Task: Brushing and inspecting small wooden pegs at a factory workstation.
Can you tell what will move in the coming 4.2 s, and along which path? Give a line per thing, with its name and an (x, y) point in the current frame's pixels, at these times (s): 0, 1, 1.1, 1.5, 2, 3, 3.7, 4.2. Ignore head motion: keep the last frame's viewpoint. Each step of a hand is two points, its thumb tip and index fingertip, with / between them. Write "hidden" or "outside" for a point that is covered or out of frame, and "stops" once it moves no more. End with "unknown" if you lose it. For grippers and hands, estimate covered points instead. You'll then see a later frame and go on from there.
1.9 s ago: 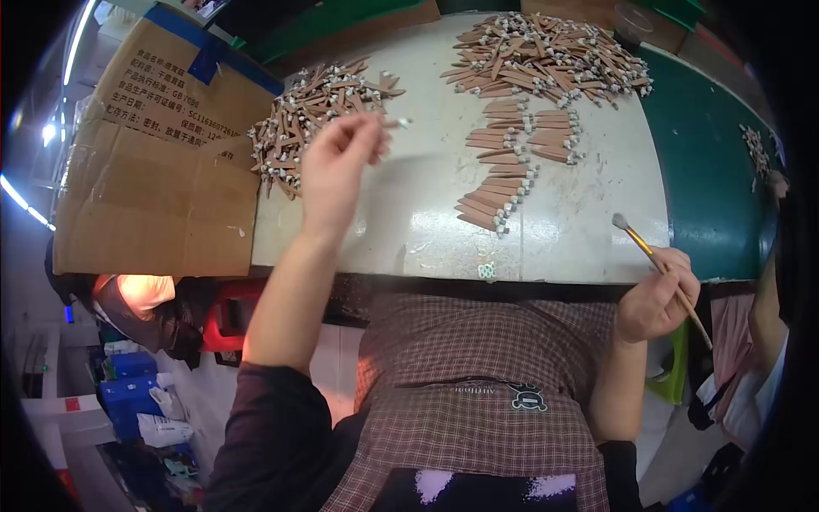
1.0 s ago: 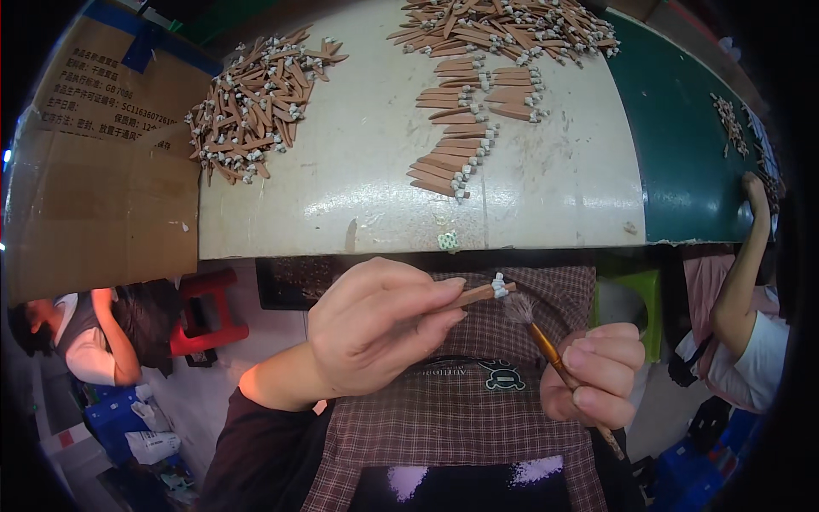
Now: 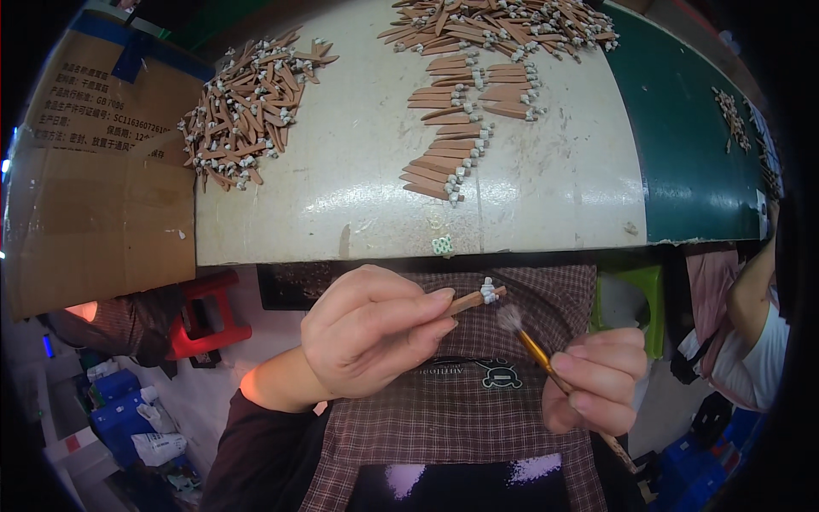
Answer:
wooden brush with gold ferrule: (563, 384) (659, 225) (664, 204) (659, 206) (701, 162) outside outside outside
wooden peg with white ornament: (476, 298) (541, 136) (573, 99) (530, 122) (516, 128) stops
left hand: (444, 327)/(445, 294) (518, 132)/(519, 124) (558, 92)/(553, 88) (524, 114)/(515, 104) (376, 179)/(366, 153) (331, 226)/(324, 200) stops
right hand: (551, 417)/(579, 399) (656, 226)/(658, 213) (659, 204)/(663, 188) (656, 202)/(656, 185) (699, 161)/(704, 152) outside stops

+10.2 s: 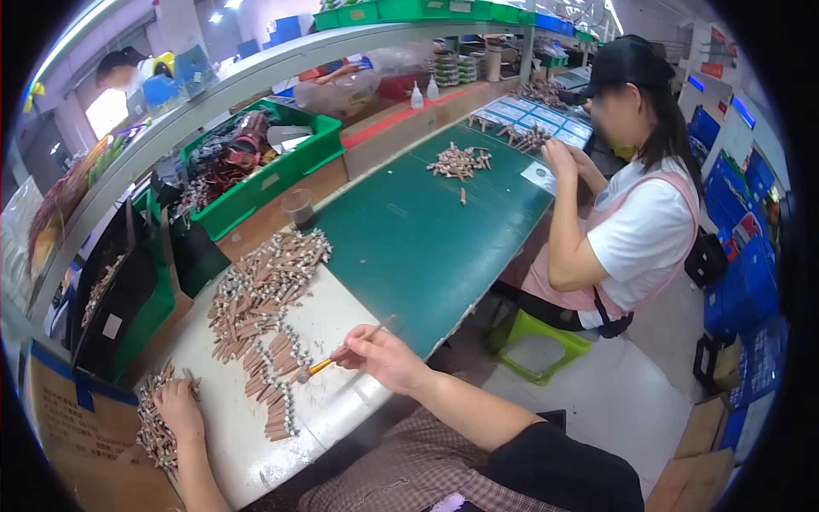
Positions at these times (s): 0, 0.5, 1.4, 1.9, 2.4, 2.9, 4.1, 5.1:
wooden brush with gold ferrule: (347, 349) (346, 349) (364, 433) (355, 467) (358, 477) (367, 443) (369, 349) (346, 350)
wooden peg with white ornament: hidden (185, 441) (289, 480) (290, 477) (285, 481) (280, 467) (281, 448) (281, 448)
left hand: (187, 391)/(186, 381) (193, 431)/(188, 426) (300, 486)/(285, 480) (305, 492)/(290, 483) (304, 493)/(287, 483) (290, 478)/(282, 468) (222, 414)/(219, 412) (198, 382)/(194, 380)
right hand: (356, 338)/(350, 339) (355, 337)/(349, 339) (377, 428)/(367, 409) (364, 481)/(366, 459) (370, 489)/(360, 474) (368, 451)/(374, 434) (374, 345)/(376, 344) (347, 339)/(348, 339)

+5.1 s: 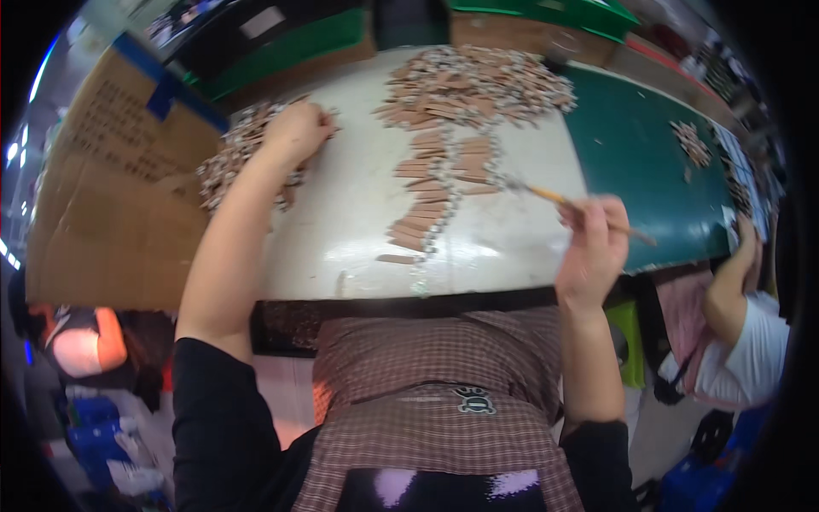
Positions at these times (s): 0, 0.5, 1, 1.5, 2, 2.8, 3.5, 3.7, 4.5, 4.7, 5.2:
wooden brush with gold ferrule: (580, 210) (587, 265) (519, 332) (510, 351) (502, 364) (555, 282) (547, 246) (544, 247) (577, 33) (577, 31) (559, 39)
wooden peg with white ornament: (329, 118) (374, 240) (393, 292) (406, 306) (409, 305) (404, 277) (389, 267) stops
wooden peg with white ornament: hidden (327, 122) (327, 122) (327, 122) (327, 122) (327, 122) (335, 114) (331, 114) (335, 228) stops
left hand: (327, 132)/(322, 129) (357, 233)/(355, 217) (380, 313)/(372, 288) (392, 330)/(385, 312) (400, 332)/(392, 306) (388, 284)/(389, 273) (330, 121)/(320, 119) (322, 121)/(317, 118) (328, 243)/(327, 239) stops
right hand: (591, 200)/(590, 201) (608, 263)/(597, 251) (517, 352)/(544, 328) (502, 377)/(529, 360) (492, 381)/(516, 365) (556, 288)/(568, 278) (536, 240)/(544, 237) (530, 241)/(539, 237) (571, 34)/(581, 36) (568, 38)/(575, 36) (564, 32)/(572, 29)

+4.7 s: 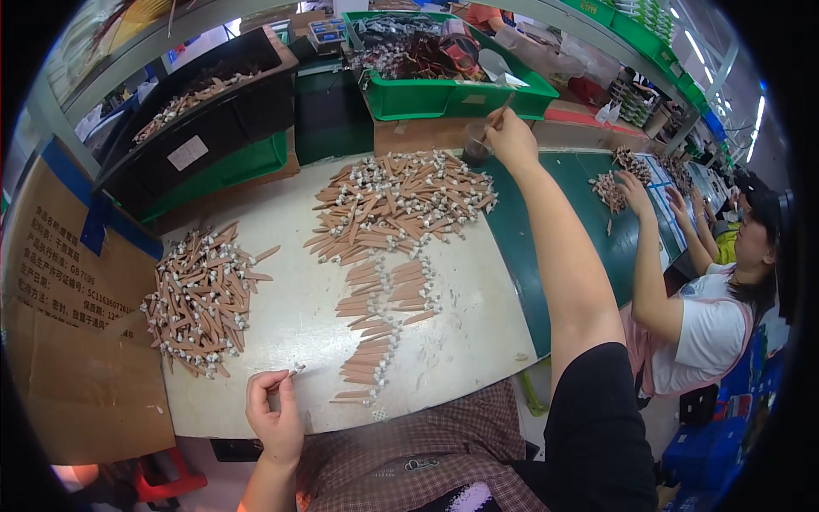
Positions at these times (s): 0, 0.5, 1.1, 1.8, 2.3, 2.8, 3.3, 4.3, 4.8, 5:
wooden brush with gold ferrule: (496, 119) (480, 133) (508, 132) (520, 180) (495, 376) (477, 431) (491, 418) stops
wooden peg with white ornament: (293, 371) (289, 372) (288, 369) (283, 376) (356, 414) (368, 434) (357, 431) (371, 426) (375, 428) (378, 427)
left hand: (286, 381)/(285, 378) (282, 382)/(282, 380) (278, 377)/(278, 373) (273, 381)/(271, 375) (347, 420)/(339, 407) (359, 438)/(351, 430) (355, 428)/(349, 421) (349, 433)/(342, 427) (356, 435)/(351, 427) (357, 434)/(353, 427)
right hand: (488, 128)/(495, 124) (485, 124)/(493, 119) (500, 131)/(508, 132) (522, 175)/(516, 172) (514, 377)/(509, 359) (474, 436)/(483, 425) (482, 422)/(487, 411) (469, 421)/(470, 416) (475, 422)/(478, 415) (478, 420)/(481, 413)

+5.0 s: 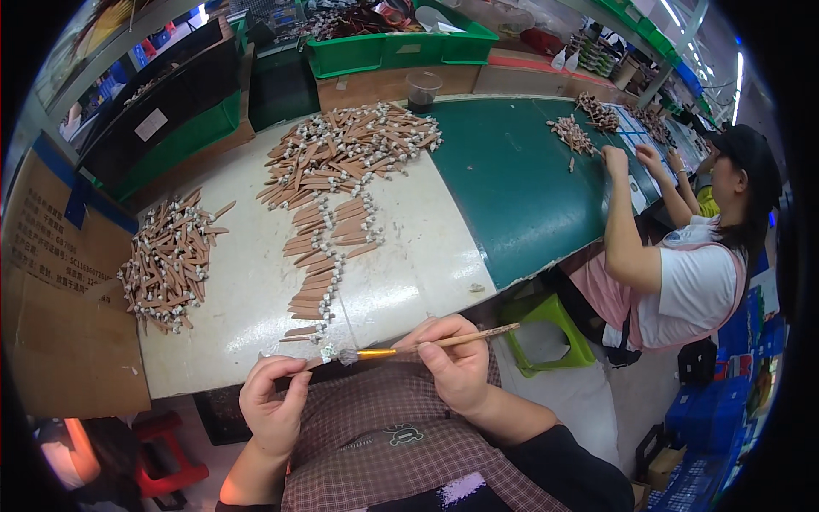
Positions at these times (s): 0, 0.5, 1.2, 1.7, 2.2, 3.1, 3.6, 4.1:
wooden brush with gold ferrule: (429, 344) (423, 337) (415, 378) (410, 376) (464, 212) (450, 249) (461, 243) (457, 249)
wooden peg with white ornament: (317, 361) (309, 358) (321, 372) (318, 368) (297, 356) (314, 325) (365, 261) (360, 255)
left hand: (305, 375)/(298, 365) (303, 373)/(296, 363) (313, 389)/(307, 377) (309, 385)/(299, 371) (291, 360)/(290, 355) (302, 335)/(301, 325) (364, 263)/(357, 258) (218, 215)/(218, 213)
right hand: (421, 349)/(422, 340) (422, 342)/(425, 335) (412, 385)/(422, 370) (408, 385)/(415, 373) (466, 210)/(461, 212) (459, 240)/(454, 241) (480, 234)/(471, 235) (465, 239)/(462, 240)

